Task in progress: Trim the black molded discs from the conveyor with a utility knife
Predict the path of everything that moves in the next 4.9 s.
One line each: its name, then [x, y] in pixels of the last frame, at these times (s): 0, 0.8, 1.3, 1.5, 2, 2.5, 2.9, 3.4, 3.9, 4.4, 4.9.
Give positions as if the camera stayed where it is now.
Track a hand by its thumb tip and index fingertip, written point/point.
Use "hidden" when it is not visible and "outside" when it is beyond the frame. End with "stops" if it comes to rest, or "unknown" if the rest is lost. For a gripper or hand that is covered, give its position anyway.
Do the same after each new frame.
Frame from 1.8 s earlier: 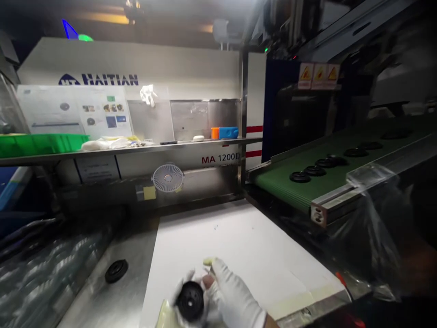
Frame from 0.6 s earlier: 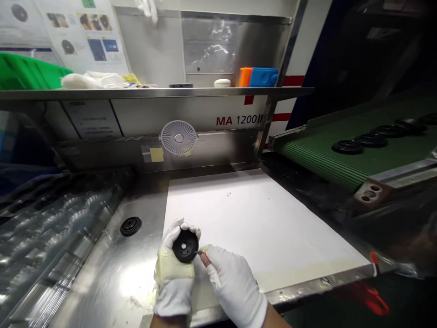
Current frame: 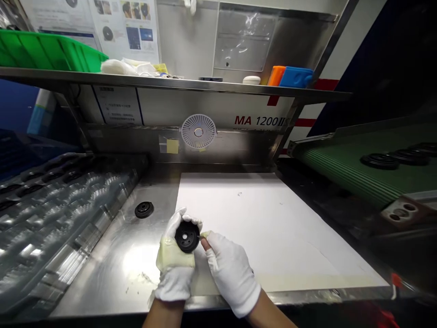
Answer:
utility knife: [202, 237] [228, 243] [221, 242] [229, 233] [229, 236] [232, 239] [231, 247] [234, 248] [234, 254] [254, 260] [258, 263]
black molded disc: [187, 236] [220, 235] [216, 228] [216, 231] [218, 232] [220, 232] [222, 233] [225, 237] [228, 240] [238, 248] [237, 244]
left hand: [181, 214]/[183, 210] [218, 211]/[218, 209] [213, 211]/[213, 204] [213, 214]/[216, 205] [215, 213]/[218, 204] [217, 214]/[219, 203] [219, 216]/[219, 203] [221, 220]/[222, 206] [227, 223]/[227, 210] [235, 224]/[234, 215] [237, 223]/[231, 213]
right hand: [205, 241]/[203, 246] [233, 244]/[232, 252] [227, 244]/[225, 252] [232, 238]/[227, 242] [233, 241]/[229, 245] [236, 244]/[232, 249] [235, 249]/[232, 254] [238, 250]/[236, 256] [241, 255]/[237, 261] [263, 263]/[254, 275] [265, 265]/[259, 282]

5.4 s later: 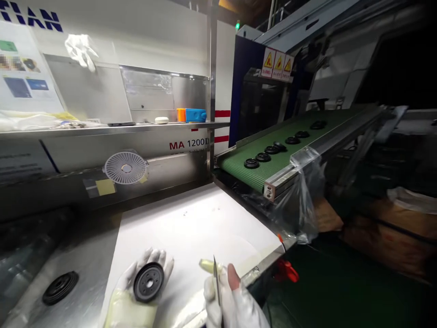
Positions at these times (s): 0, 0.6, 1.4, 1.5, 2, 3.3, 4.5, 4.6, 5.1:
utility knife: [217, 284] outside [180, 319] [186, 289] [216, 267] [195, 253] [195, 256] [195, 254] [199, 247]
black molded disc: [148, 282] [172, 312] [161, 284] [161, 273] [159, 273] [159, 290] [159, 294] [159, 293] [158, 281]
left hand: [144, 263]/[147, 249] [168, 275]/[167, 268] [156, 258]/[156, 255] [154, 252]/[157, 246] [149, 255]/[158, 240] [155, 265]/[172, 279] [154, 269]/[175, 277] [153, 269]/[175, 274] [164, 272]/[169, 259]
right hand: [227, 265]/[201, 279] outside [186, 311]/outside [189, 284]/[190, 304] [207, 252]/[204, 249] [168, 264]/[173, 276] [166, 274]/[174, 289] [166, 272]/[174, 288] [180, 253]/[185, 261]

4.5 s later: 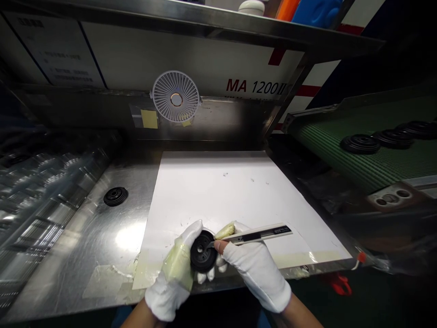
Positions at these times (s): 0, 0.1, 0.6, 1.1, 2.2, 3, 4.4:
utility knife: [253, 236] [254, 235] [270, 234] [262, 241] [254, 234] [271, 243] [378, 258]
black molded disc: [203, 251] [202, 250] [204, 243] [208, 246] [212, 267] [212, 274] hidden
black molded disc: [360, 145] [360, 145] [360, 145] [360, 145] [360, 145] [360, 145] [336, 210]
left hand: [198, 224]/[220, 242] [197, 223]/[221, 239] [213, 237]/[217, 223] [217, 247]/[225, 231] [222, 275]/[227, 259] [223, 273]/[229, 272] unknown
right hand: [214, 239]/[220, 256] [215, 237]/[221, 256] [238, 228]/[242, 238] [227, 236]/[233, 257] [227, 246]/[232, 255] [245, 274]/[251, 269] [356, 225]/[346, 215]

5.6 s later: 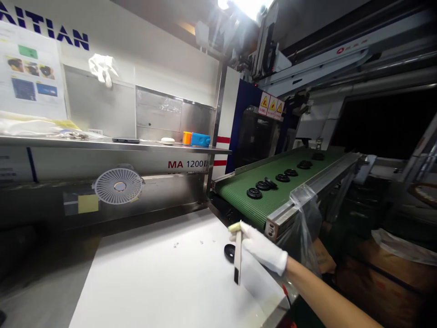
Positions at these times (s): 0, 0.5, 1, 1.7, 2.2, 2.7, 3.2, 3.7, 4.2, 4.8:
utility knife: [238, 255] [215, 255] [190, 256] outside outside outside outside outside outside outside
black molded disc: [254, 193] [250, 192] [185, 274] [153, 320] outside outside outside outside outside outside
right hand: [242, 242]/[231, 232] [248, 185]/[251, 184] [192, 251]/[192, 259] outside outside outside outside outside outside outside

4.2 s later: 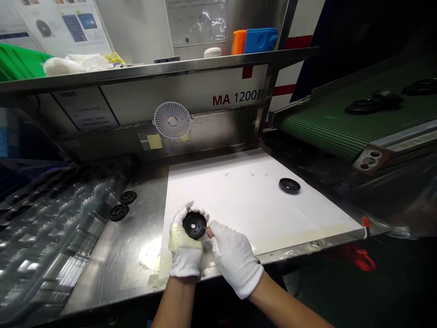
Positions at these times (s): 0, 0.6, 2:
utility knife: [208, 228] [207, 232] [231, 230]
black molded disc: [195, 225] [194, 227] [206, 232]
left hand: [192, 212]/[189, 202] [194, 215]/[190, 202] [204, 212]/[204, 204]
right hand: [210, 231]/[207, 235] [210, 236]/[207, 240] [236, 231]/[235, 242]

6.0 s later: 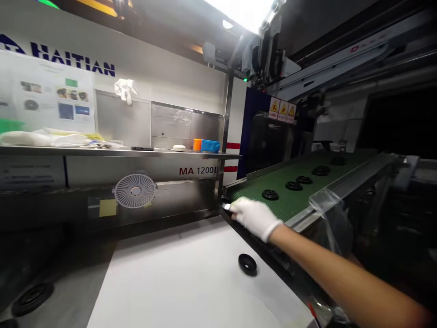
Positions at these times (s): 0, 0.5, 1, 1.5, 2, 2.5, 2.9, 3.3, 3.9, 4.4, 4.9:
utility knife: [229, 208] [249, 186] [216, 237] outside outside outside outside outside outside outside outside
black molded disc: [228, 210] [212, 239] [184, 289] outside outside outside outside outside outside outside outside
black molded disc: [270, 194] [252, 191] [216, 258] [214, 262] stops
right hand: [232, 218]/[235, 216] [248, 195]/[252, 194] [214, 242]/[219, 248] outside outside outside outside outside outside outside outside

